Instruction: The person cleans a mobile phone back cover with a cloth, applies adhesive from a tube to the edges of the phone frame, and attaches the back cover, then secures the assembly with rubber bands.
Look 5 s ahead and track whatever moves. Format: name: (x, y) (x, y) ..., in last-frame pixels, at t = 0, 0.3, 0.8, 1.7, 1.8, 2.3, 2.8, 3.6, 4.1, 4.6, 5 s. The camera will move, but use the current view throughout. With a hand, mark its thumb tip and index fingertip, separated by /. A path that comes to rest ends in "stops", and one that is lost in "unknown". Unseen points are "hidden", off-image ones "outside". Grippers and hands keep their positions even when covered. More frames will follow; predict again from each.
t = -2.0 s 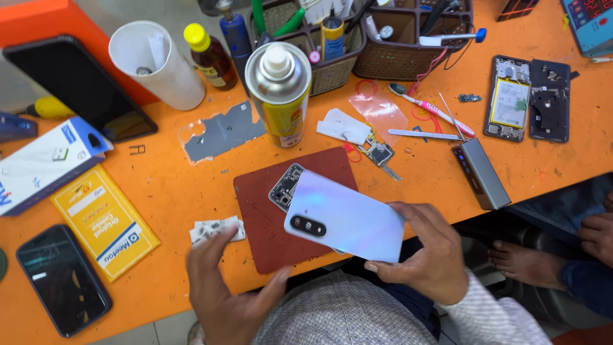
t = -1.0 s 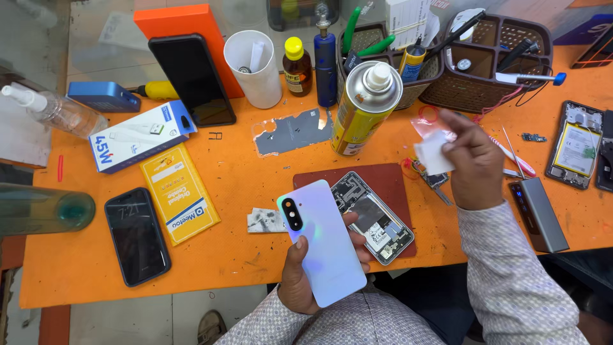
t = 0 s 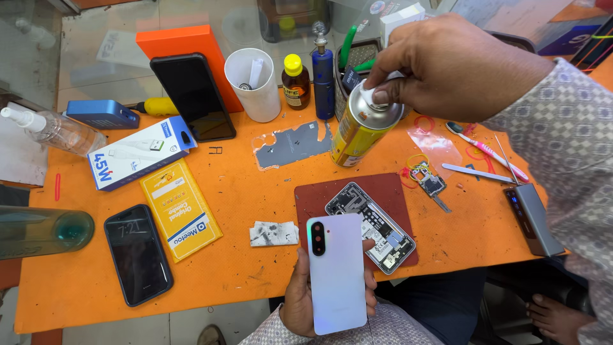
iridescent light blue phone back cover: (337, 274) (342, 284) (344, 287) (335, 291) (336, 291) (358, 293) (374, 307) (363, 302) (363, 308) (356, 305) (348, 285)
small clean white wipe: (374, 94) (377, 96) (382, 85) (381, 77) (403, 56) (415, 239) (409, 263) (400, 263) (390, 263) (379, 288) (374, 278)
left hand: (298, 248)/(366, 240) (304, 250)/(371, 254) (308, 253)/(372, 259) (299, 254)/(362, 253) (302, 254)/(363, 254) (328, 247)/(390, 263) (353, 260)/(416, 290) (329, 255)/(390, 266) (322, 267)/(379, 259) (311, 271)/(365, 252) (298, 257)/(356, 230)
right hand: (386, 94)/(379, 82) (389, 98)/(381, 86) (384, 93)/(380, 83) (379, 71)/(385, 59) (421, 64)/(427, 48) (419, 247)/(417, 234) (408, 264)/(401, 253) (408, 265)/(403, 258) (393, 276)/(393, 262) (385, 298)/(384, 285) (380, 290)/(378, 280)

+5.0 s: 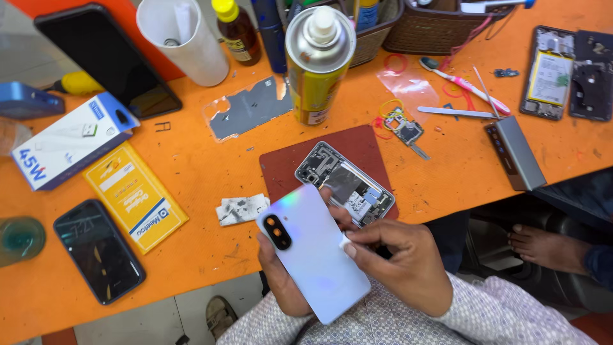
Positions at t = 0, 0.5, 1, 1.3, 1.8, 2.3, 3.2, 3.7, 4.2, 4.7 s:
iridescent light blue phone back cover: (314, 254) (295, 230) (303, 221) (312, 223) (332, 240) (345, 271) (351, 266) (285, 245) stops
small clean white wipe: (345, 241) (357, 257) (347, 267) (326, 290) (322, 260) (320, 258) (346, 196) (314, 153) (321, 143) (339, 155)
left hand: (255, 233)/(321, 195) (232, 211)/(296, 167) (245, 199)/(303, 164) (256, 193)/(314, 164) (292, 205)/(355, 192) (321, 219)/(368, 214) (326, 225)/(374, 229) (244, 220)/(292, 194) stops
right hand: (352, 252)/(350, 242) (359, 271)/(361, 255) (351, 282)/(346, 274) (334, 293)/(330, 288) (339, 268)/(326, 251) (352, 277)/(327, 261) (367, 207)/(356, 188) (320, 151)/(315, 144) (324, 144)/(335, 140) (341, 155)/(350, 154)

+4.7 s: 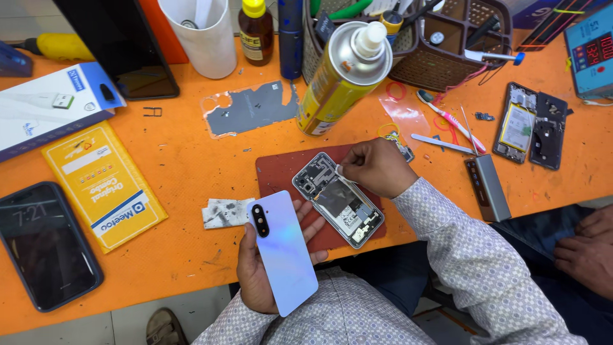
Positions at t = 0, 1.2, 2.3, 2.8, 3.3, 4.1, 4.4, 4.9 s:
iridescent light blue phone back cover: (283, 253) (285, 261) (279, 263) (285, 261) (287, 258) (286, 260) (281, 253) (272, 236)
small clean white wipe: (340, 171) (356, 242) (333, 226) (311, 166) (319, 176) (355, 147) (369, 99) (369, 99)
left hand: (245, 224)/(296, 202) (253, 229)/(307, 211) (235, 239)/(291, 210) (239, 236)/(292, 208) (238, 236)/(291, 208) (235, 240)/(291, 212) (236, 253)/(276, 208) (221, 268)/(266, 208)
right hand: (342, 171)/(349, 171) (377, 255)/(365, 239) (347, 239)/(335, 225) (322, 167)/(310, 160) (318, 179)/(316, 171) (359, 158)/(353, 150) (309, 302)/(309, 231) (290, 292)/(283, 208)

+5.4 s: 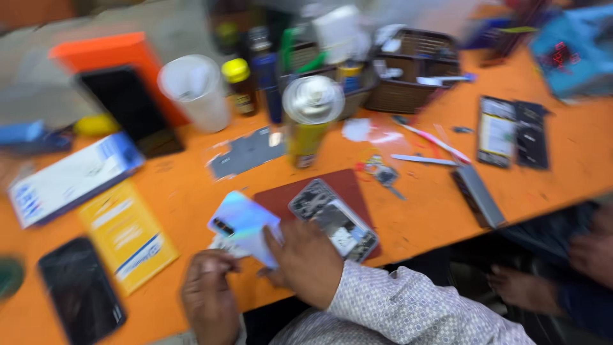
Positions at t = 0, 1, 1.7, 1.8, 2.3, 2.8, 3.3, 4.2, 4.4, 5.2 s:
iridescent light blue phone back cover: (247, 226) (271, 216) stops
black-stained white tissue: (224, 245) (224, 245) (224, 245) (224, 245) (224, 245) (224, 245) (224, 245) (246, 265) (333, 264) (377, 272)
yellow and white glue tube: hidden hidden hidden (422, 9) (410, 199) (463, 258) (470, 244) (420, 254) (416, 251) (412, 273)
left hand: (208, 259)/(222, 259) (291, 149)/(291, 158) (336, 198)/(330, 193) (341, 207)/(335, 198) (416, 222)/(406, 165) (469, 285)/(464, 249) (387, 292)/(381, 259) (244, 267)/(247, 269) (316, 254)/(322, 260) (369, 266)/(359, 265)
right hand: (270, 280)/(271, 231) (388, 236)/(385, 234) (417, 29)/(415, 19) outside (438, 195)/(435, 185) (485, 270)/(459, 242) (481, 268)/(462, 243) (432, 251)/(415, 244) (425, 248)/(410, 243) (411, 269)/(397, 264)

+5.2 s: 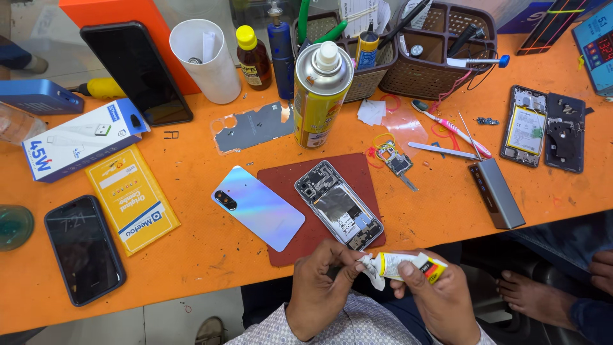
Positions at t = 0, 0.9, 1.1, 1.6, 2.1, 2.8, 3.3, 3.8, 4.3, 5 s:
black-stained white tissue: (371, 270) (374, 303) (375, 301) (378, 296) (380, 291) (282, 177) (225, 110) (230, 104) (229, 105) (234, 106)
yellow and white glue tube: (408, 267) (412, 300) (409, 296) (407, 318) (423, 284) (417, 311) (401, 214) (335, 168) (332, 163) (337, 162)
left hand: (361, 263)/(351, 262) (363, 303)/(351, 299) (370, 313)/(365, 305) (364, 304)/(357, 299) (366, 285)/(354, 281) (354, 289)/(351, 284) (207, 109)/(204, 103) (237, 118)/(236, 125) (243, 120)/(239, 128) (302, 227)/(317, 206)
right hand: (408, 263)/(392, 258) (404, 301)/(396, 284) (401, 302)/(394, 289) (405, 326)/(399, 296) (426, 280)/(407, 273) (405, 313)/(408, 290) (393, 217)/(393, 204) (329, 168)/(335, 164) (326, 163)/(331, 157) (332, 160)/(336, 154)

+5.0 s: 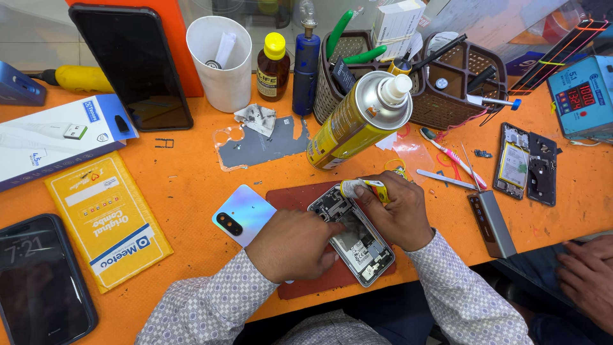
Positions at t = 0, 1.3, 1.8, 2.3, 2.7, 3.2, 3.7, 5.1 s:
yellow and white glue tube: (364, 190) (370, 190) (376, 196) (381, 206) (386, 214) (395, 223) (407, 242) (422, 271)
right hand: (359, 188)/(363, 181) (365, 191)/(368, 183) (370, 198)/(373, 189) (375, 208)/(374, 198) (382, 214)/(380, 203) (392, 226)/(388, 214) (405, 245)/(402, 232) (416, 273)/(417, 260)

